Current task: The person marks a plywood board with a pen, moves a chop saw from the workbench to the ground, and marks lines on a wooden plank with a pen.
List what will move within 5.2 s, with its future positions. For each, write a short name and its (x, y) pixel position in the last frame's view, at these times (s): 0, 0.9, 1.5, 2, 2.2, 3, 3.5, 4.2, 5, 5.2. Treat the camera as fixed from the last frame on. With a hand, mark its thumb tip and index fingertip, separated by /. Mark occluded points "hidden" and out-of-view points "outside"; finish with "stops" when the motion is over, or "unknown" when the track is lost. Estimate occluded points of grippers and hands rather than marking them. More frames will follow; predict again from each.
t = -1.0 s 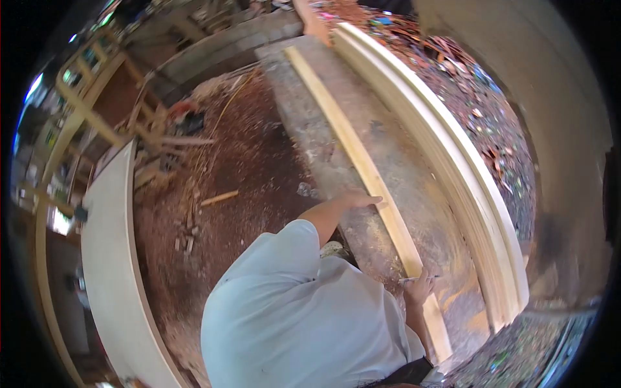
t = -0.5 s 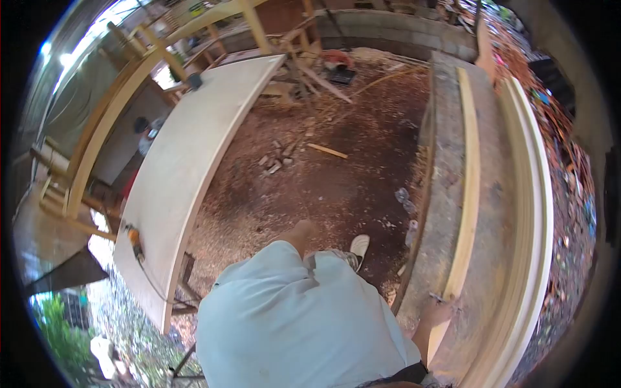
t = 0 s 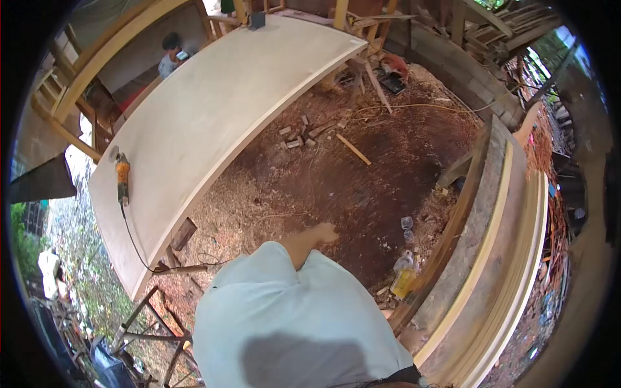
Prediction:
pen: hidden hidden (470, 286) (459, 291) (455, 291) (457, 299) (465, 284) stops
left hand: (336, 240)/(328, 236) (267, 255)/(265, 253) (338, 242)/(327, 240) (308, 255)/(302, 247) (320, 254)/(312, 250) (338, 255)/(332, 252) (328, 277)/(323, 274) (328, 274)/(322, 272) (332, 268)/(326, 265) (335, 267)/(327, 265)
right hand: (418, 326)/(425, 331) (395, 316)/(401, 322) (465, 284)/(465, 286) (461, 289)/(470, 293) (459, 290)/(467, 292) (458, 295)/(468, 294) (466, 282)/(476, 284) stops

